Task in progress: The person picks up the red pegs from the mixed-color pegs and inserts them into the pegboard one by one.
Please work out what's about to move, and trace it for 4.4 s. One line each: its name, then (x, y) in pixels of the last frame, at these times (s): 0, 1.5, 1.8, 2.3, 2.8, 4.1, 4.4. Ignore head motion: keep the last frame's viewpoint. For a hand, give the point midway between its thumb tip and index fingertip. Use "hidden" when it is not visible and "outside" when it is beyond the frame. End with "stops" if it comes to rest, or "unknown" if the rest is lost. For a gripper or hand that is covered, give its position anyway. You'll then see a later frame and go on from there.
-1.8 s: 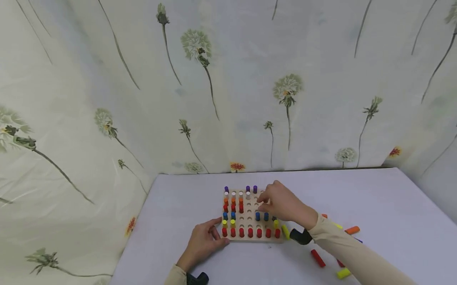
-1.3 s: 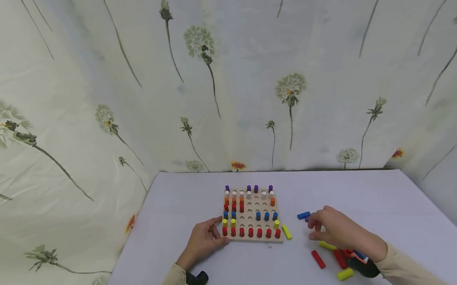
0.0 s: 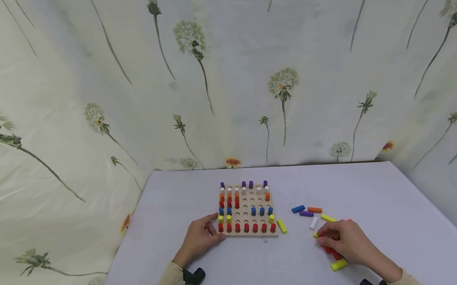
red peg: (328, 249) (275, 199) (263, 197) (249, 201) (247, 205) hidden hidden
right hand: (322, 235) (287, 195) (276, 192) (259, 194) (254, 198) (250, 202) (250, 202)

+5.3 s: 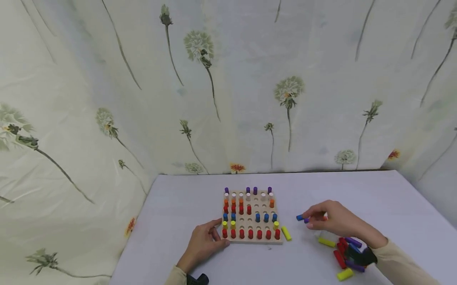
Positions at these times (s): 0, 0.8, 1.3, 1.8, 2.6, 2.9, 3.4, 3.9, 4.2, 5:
red peg: (340, 259) (334, 257) (330, 256) (321, 246) (296, 213) (285, 206) (267, 207) (259, 209) stops
right hand: (309, 220) (332, 253) (328, 252) (325, 237) (306, 208) (296, 202) (277, 201) (268, 204) (266, 204) (263, 207)

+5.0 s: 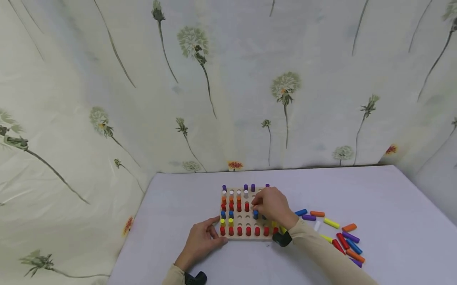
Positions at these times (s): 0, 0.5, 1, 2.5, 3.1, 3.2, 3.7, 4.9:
red peg: (343, 241) (343, 241) (343, 241) (341, 240) (340, 236) (340, 235) (327, 221) (270, 203)
right hand: (261, 204) (259, 204) (258, 201) (343, 234) (341, 234) (341, 232) (332, 214) (280, 199)

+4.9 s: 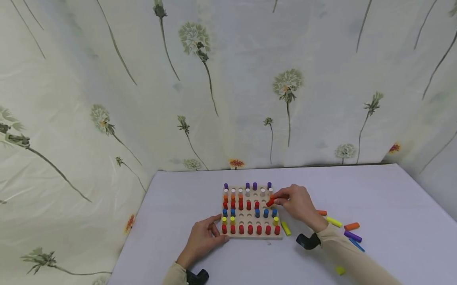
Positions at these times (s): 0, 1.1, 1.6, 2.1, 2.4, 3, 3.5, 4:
right hand: (281, 197) (270, 203) (270, 204) (270, 203) (287, 202) (336, 237) (338, 243) (340, 238)

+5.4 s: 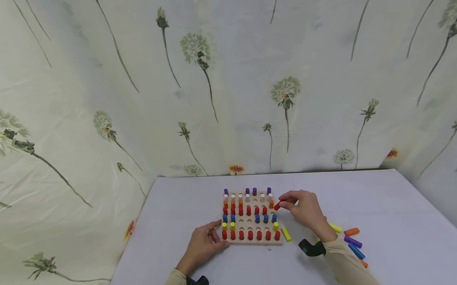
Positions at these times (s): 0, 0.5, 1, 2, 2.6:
red peg: (278, 205) (274, 211) (273, 212) (272, 211) hidden
right hand: (288, 199) (282, 206) (279, 207) (276, 209) unknown

